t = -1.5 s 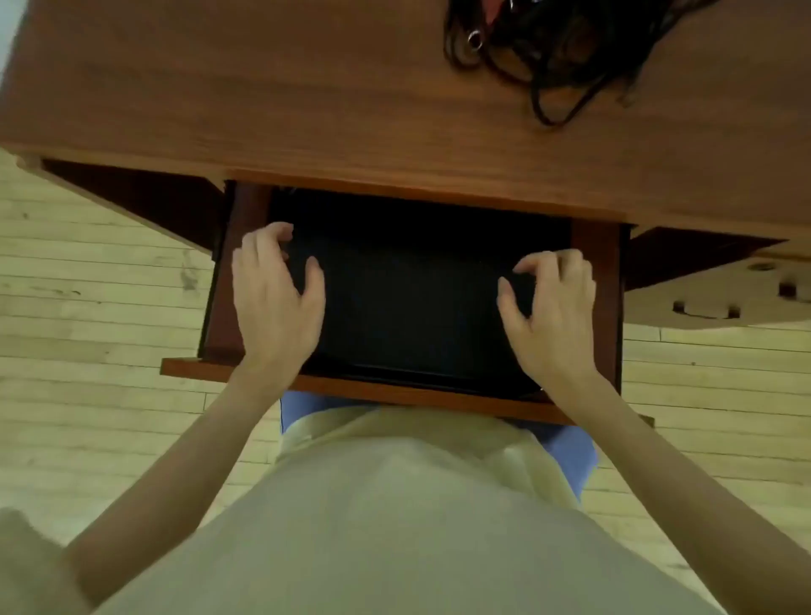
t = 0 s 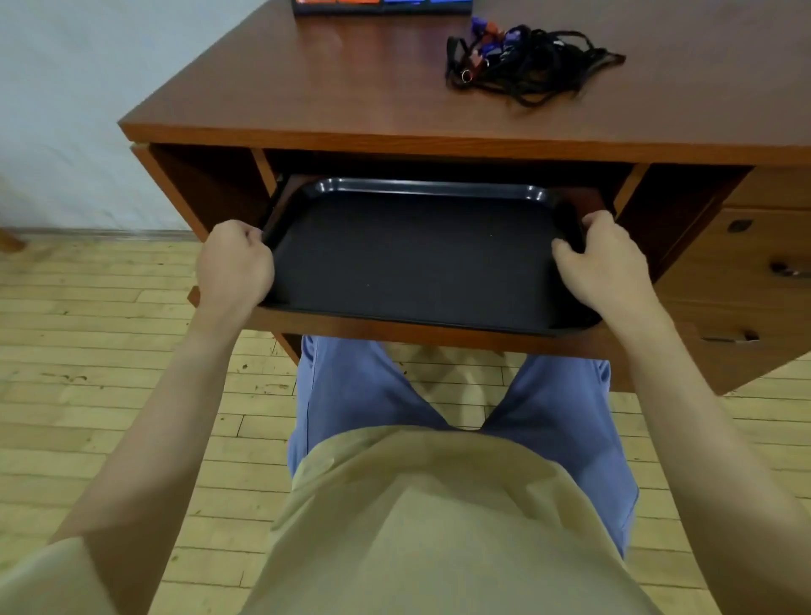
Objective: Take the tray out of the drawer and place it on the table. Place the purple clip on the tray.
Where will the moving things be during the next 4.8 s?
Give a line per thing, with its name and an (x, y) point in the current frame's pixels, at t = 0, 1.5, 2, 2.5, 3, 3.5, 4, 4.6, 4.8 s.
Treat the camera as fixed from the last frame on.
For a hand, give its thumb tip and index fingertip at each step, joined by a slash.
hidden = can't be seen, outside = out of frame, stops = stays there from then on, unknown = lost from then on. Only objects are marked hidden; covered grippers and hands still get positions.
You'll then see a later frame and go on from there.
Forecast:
black plastic tray: (424, 256) (307, 60) (342, 43) (351, 38) stops
purple whistle clip: (479, 27) (479, 27) (479, 27) (478, 21) (491, 35) outside outside outside (466, 6)
purple whistle clip: hidden (510, 39) (510, 39) (510, 39) (510, 39) (510, 39) (510, 47) outside outside
left hand: (249, 229)/(261, 240) (183, 54)/(193, 68) (233, 43)/(244, 54) outside outside (484, 3)/(482, 12) (526, 34)/(507, 41) outside outside
right hand: (559, 236)/(582, 225) (414, 68)/(417, 42) (427, 56)/(431, 59) (482, 10)/(477, 5) (494, 22)/(481, 18) outside outside outside outside

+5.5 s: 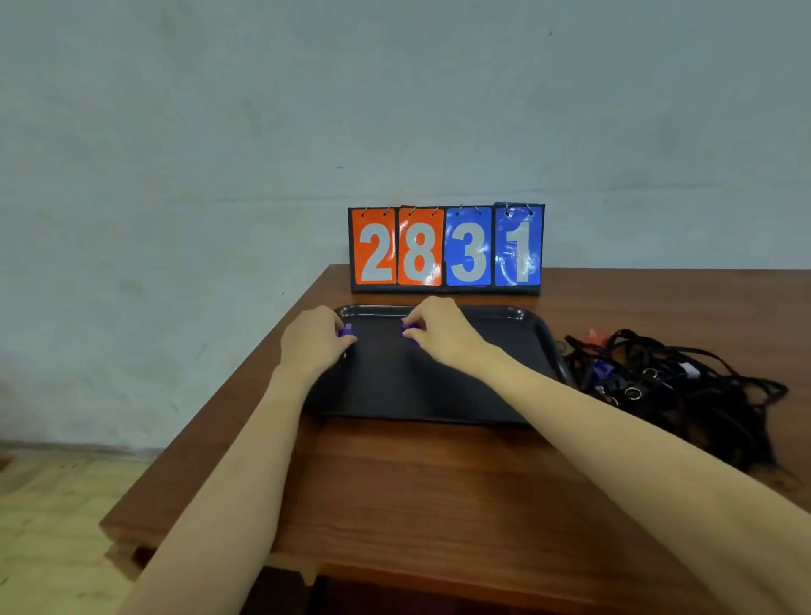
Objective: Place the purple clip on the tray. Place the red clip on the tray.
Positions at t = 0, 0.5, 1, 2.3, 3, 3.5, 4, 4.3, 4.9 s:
purple whistle clip: (408, 327) (385, 323) (377, 318) (368, 323) stops
red whistle clip: (596, 337) (596, 337) (596, 337) (596, 337) (596, 337) (596, 337) (587, 338) (596, 333) (634, 317)
left hand: (354, 335)/(342, 329) (344, 337)/(344, 321) (338, 341)/(348, 322) (332, 341)/(349, 313) (351, 322)/(359, 288) (488, 310)/(495, 285) (588, 374)/(592, 366) (594, 370)/(600, 366) (612, 366)/(590, 377)
right hand: (404, 331)/(403, 321) (380, 322)/(383, 312) (373, 318)/(376, 313) (377, 338)/(361, 323) (490, 314)/(483, 284) (590, 328)/(594, 335) (583, 342)/(588, 338) (589, 345)/(597, 332) (645, 304)/(651, 294)

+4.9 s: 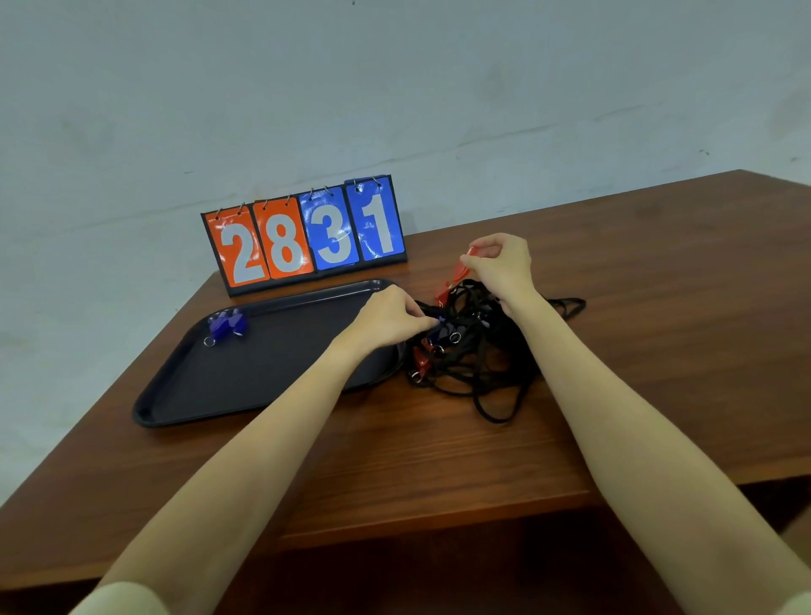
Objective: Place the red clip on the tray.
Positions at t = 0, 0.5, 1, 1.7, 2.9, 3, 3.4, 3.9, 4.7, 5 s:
purple whistle clip: (440, 326) (438, 323) (449, 317) (439, 323) (278, 305) (268, 319) (256, 340) (255, 328) (249, 320) (249, 318)
red whistle clip: (464, 266) (469, 264) (469, 263) (470, 269) (378, 287) (354, 297) (320, 306) (306, 308) (300, 319) (286, 315)
left hand: (440, 316)/(429, 329) (436, 314)/(432, 313) (453, 327)/(441, 324) (427, 312)/(432, 315) (283, 309)/(276, 303) (272, 329)/(262, 321) (253, 328)/(241, 325) (241, 335)/(253, 324) (236, 329)/(244, 308) (225, 322)/(228, 296)
right hand: (463, 254)/(470, 243) (471, 252)/(478, 240) (471, 253)/(477, 240) (475, 259)/(470, 248) (366, 269)/(377, 257) (340, 281)/(351, 270) (301, 294)/(310, 279) (284, 294)/(295, 280) (282, 309)/(289, 301) (267, 304)/(275, 296)

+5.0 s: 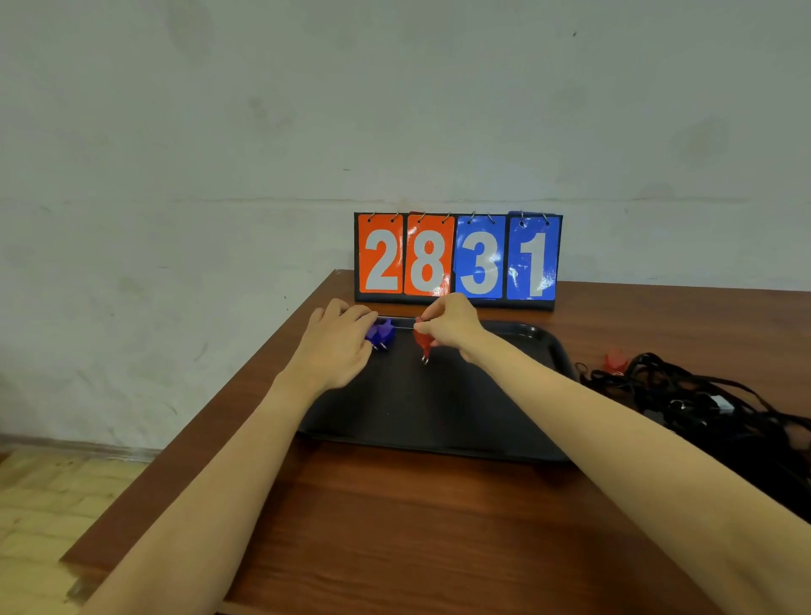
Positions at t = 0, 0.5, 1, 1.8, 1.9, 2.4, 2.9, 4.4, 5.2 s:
red whistle clip: (423, 339) (411, 340) (407, 337) (403, 332) stops
red whistle clip: (612, 447) (612, 447) (612, 447) (612, 447) (612, 447) (612, 447) (616, 448) (576, 385) (447, 379)
red whistle clip: (615, 364) (615, 364) (615, 364) (635, 364) (638, 364) (652, 364) (668, 369) (681, 342) (531, 371)
left hand: (370, 333)/(375, 306) (364, 334)/(373, 306) (373, 348)/(389, 326) (374, 340)/(387, 307) (388, 334)/(397, 301) (595, 426)/(619, 408) (637, 452)/(649, 443) (597, 391)/(586, 368) (445, 366)/(446, 349)
right hand: (414, 324)/(420, 317) (407, 321)/(415, 324) (422, 356)/(400, 337) (521, 333)/(514, 311) (584, 336)/(572, 320) (623, 371)/(628, 371) (658, 369)/(642, 357) (663, 348)/(665, 307) (513, 369)/(512, 339)

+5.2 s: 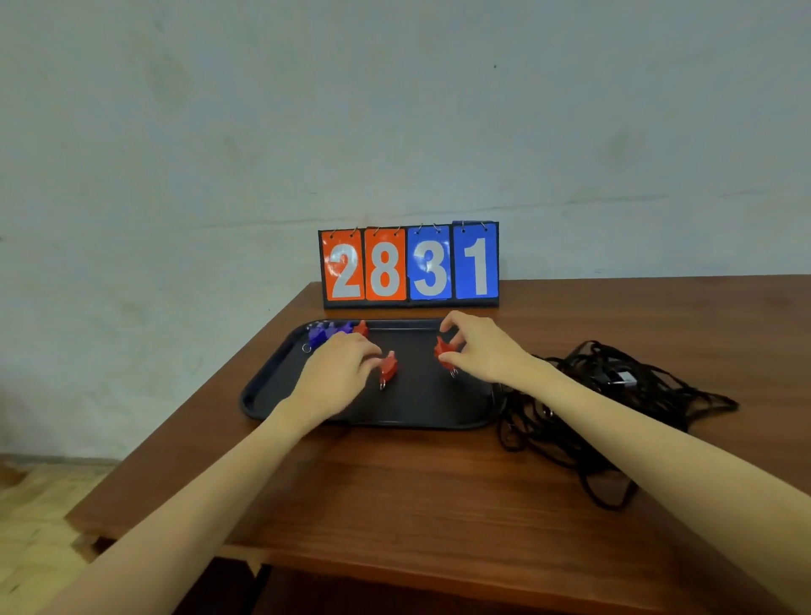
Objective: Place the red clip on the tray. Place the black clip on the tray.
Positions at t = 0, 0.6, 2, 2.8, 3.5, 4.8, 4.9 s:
red whistle clip: (388, 368) (379, 340) (373, 331) stops
red whistle clip: (445, 354) (424, 333) (397, 334) (386, 332) stops
black whistle clip: hidden hidden hidden hidden (555, 392) (562, 354) (551, 345)
black whistle clip with white label: (625, 379) (625, 379) (625, 379) (625, 379) (625, 379) (634, 361) (640, 330)
left hand: (381, 355)/(385, 341) (361, 350)/(387, 326) (342, 338)/(354, 302) (355, 331)/(356, 303) (474, 366)/(487, 349) (560, 362)/(554, 344) (549, 353)/(546, 336)
right hand: (438, 355)/(439, 330) (416, 332)/(422, 318) (383, 331)/(393, 324) (393, 336)/(383, 320) (585, 345)/(576, 343) (628, 364)/(610, 344) (632, 332)/(622, 311)

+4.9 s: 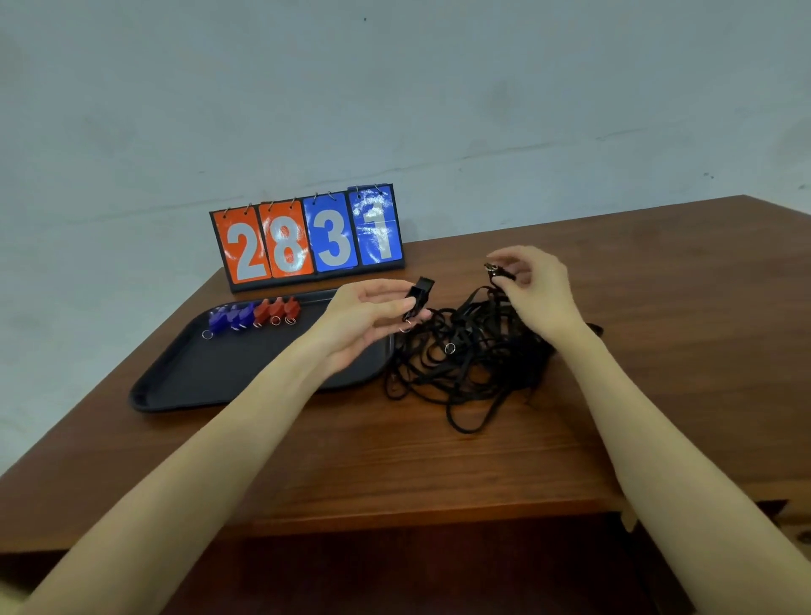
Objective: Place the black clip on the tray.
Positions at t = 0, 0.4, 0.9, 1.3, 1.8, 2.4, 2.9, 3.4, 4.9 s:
black whistle clip: (418, 297) (334, 322) (310, 326) (309, 324) (304, 310) (294, 304) (297, 308) (297, 309) (282, 308)
black whistle clip with white label: (501, 273) (406, 280) (349, 296) (352, 296) (346, 289) (323, 295) (309, 303) (305, 303) (296, 304)
left hand: (414, 305)/(416, 289) (336, 331)/(335, 309) (323, 327)/(308, 316) (316, 330)/(317, 315) (307, 319)/(312, 302) (299, 315)/(302, 297) (294, 316)/(303, 297) (292, 318)/(302, 300) (414, 327)/(423, 316)
right hand: (496, 276)/(487, 257) (407, 275)/(399, 255) (361, 288)/(366, 279) (367, 284)/(364, 277) (358, 278)/(360, 276) (329, 293)/(332, 283) (333, 315)/(320, 293) (337, 316)/(316, 300) (485, 290)/(476, 280)

